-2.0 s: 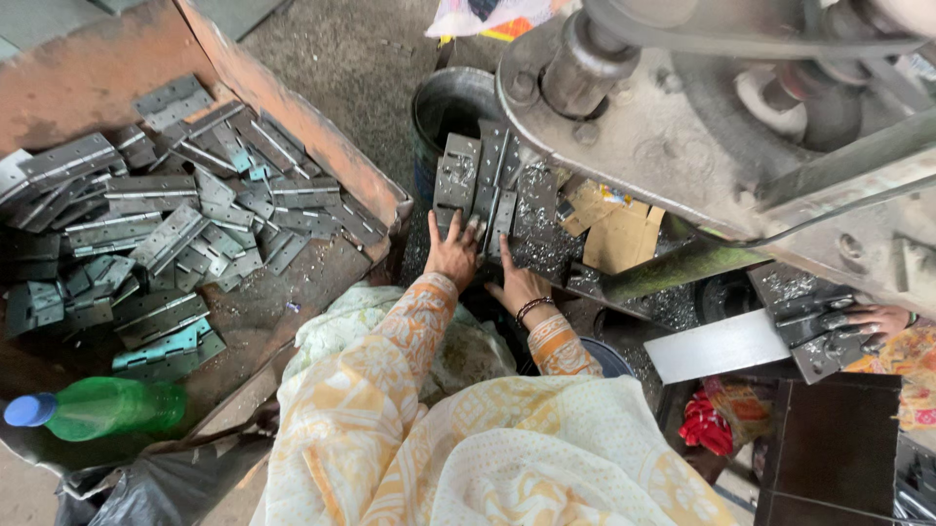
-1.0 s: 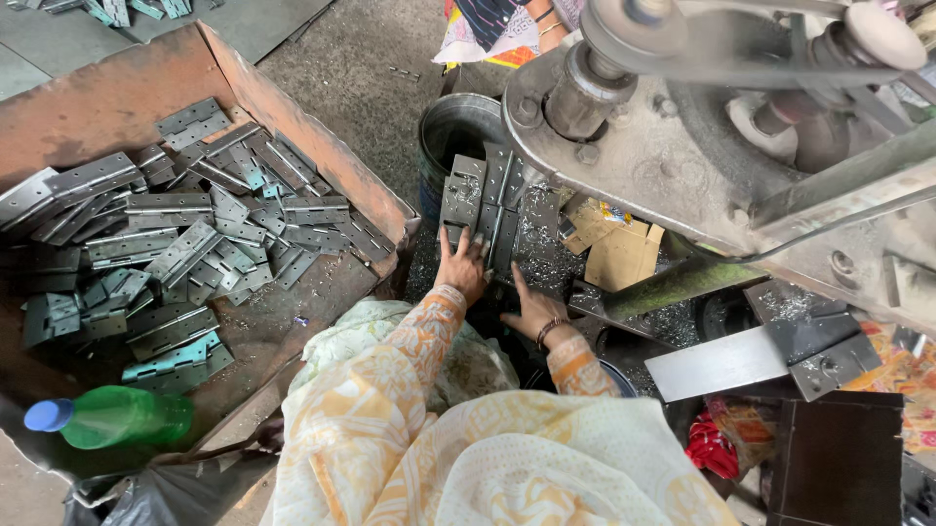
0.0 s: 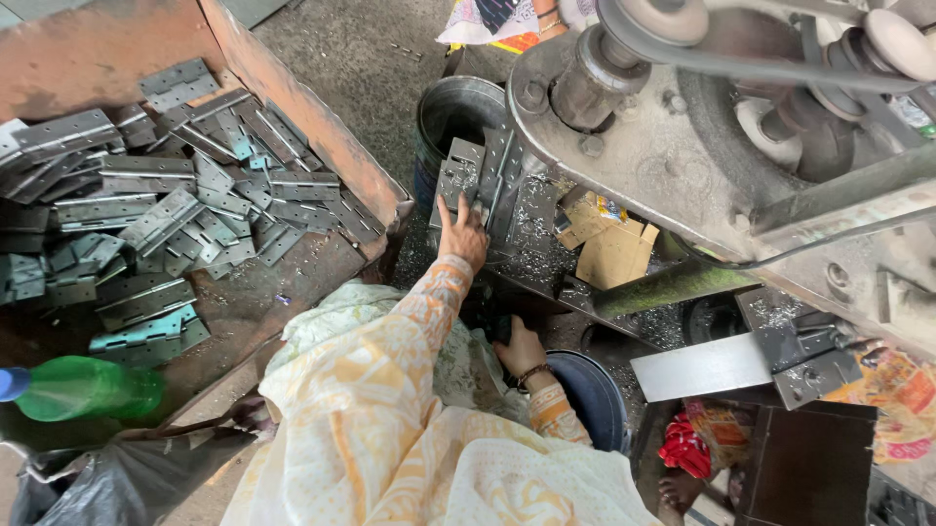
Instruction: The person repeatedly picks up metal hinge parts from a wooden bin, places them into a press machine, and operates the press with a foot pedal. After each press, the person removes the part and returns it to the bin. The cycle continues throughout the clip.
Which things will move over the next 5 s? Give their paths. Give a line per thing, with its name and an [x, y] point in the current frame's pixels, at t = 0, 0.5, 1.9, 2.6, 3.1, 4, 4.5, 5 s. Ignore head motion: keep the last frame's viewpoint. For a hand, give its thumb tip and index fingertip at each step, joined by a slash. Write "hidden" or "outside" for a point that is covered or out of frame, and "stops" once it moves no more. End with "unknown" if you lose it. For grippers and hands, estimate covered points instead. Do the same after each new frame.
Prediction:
steel butt hinge: [496, 193] [497, 188] [504, 179] [506, 159] [500, 165] [499, 220] [538, 222] [499, 218]
lever with green wrapped handle: [499, 324] [493, 331] [495, 332] [495, 334] [492, 329] [512, 305] [507, 315] [501, 326]
left hand: [486, 239]/[481, 220] [489, 236]/[481, 218] [491, 228]/[488, 217] [492, 203]/[492, 189] [485, 209]/[482, 196] [495, 251]/[496, 238] [488, 222]/[487, 209] [489, 252]/[489, 224]
right hand: [494, 348]/[510, 322] [493, 345]/[511, 319] [484, 343]/[504, 315] [490, 347]/[510, 317] [490, 349]/[506, 319] [504, 313]/[523, 293] [559, 254]/[568, 250] [504, 275]/[507, 248]

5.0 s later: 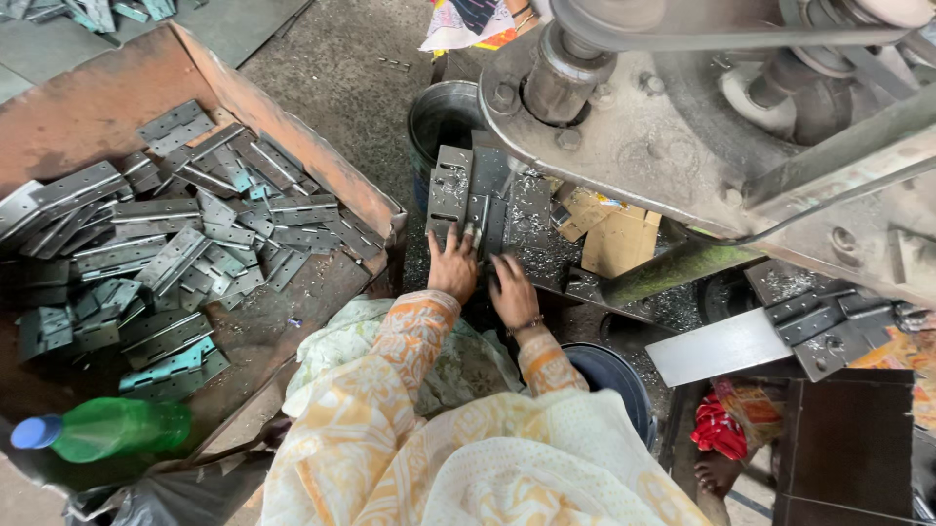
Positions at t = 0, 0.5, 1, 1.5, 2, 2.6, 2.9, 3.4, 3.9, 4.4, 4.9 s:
steel butt hinge: [484, 226] [485, 219] [476, 203] [481, 206] [483, 188] [480, 176] [479, 168] hidden hidden hidden hidden
teal-tinted steel hinge: [174, 370] [174, 370] [174, 370] [174, 370] [174, 370] [174, 370] [174, 370] [174, 370] [157, 373] [197, 357] [174, 377]
left hand: [478, 261]/[476, 234] [472, 257]/[469, 242] [471, 235]/[467, 220] [469, 258]/[465, 244] [471, 241]/[468, 226] [473, 221]/[467, 205] [473, 222]/[472, 206] [298, 278]/[289, 259] [175, 350]/[129, 349] [193, 351]/[139, 360] [220, 329]/[187, 332]
right hand: [495, 283]/[495, 255] [486, 356]/[504, 324] [495, 353]/[509, 320] [492, 353]/[507, 319] [482, 354]/[499, 322] [491, 358]/[507, 326] [484, 354]/[500, 320] [499, 348]/[511, 317] stops

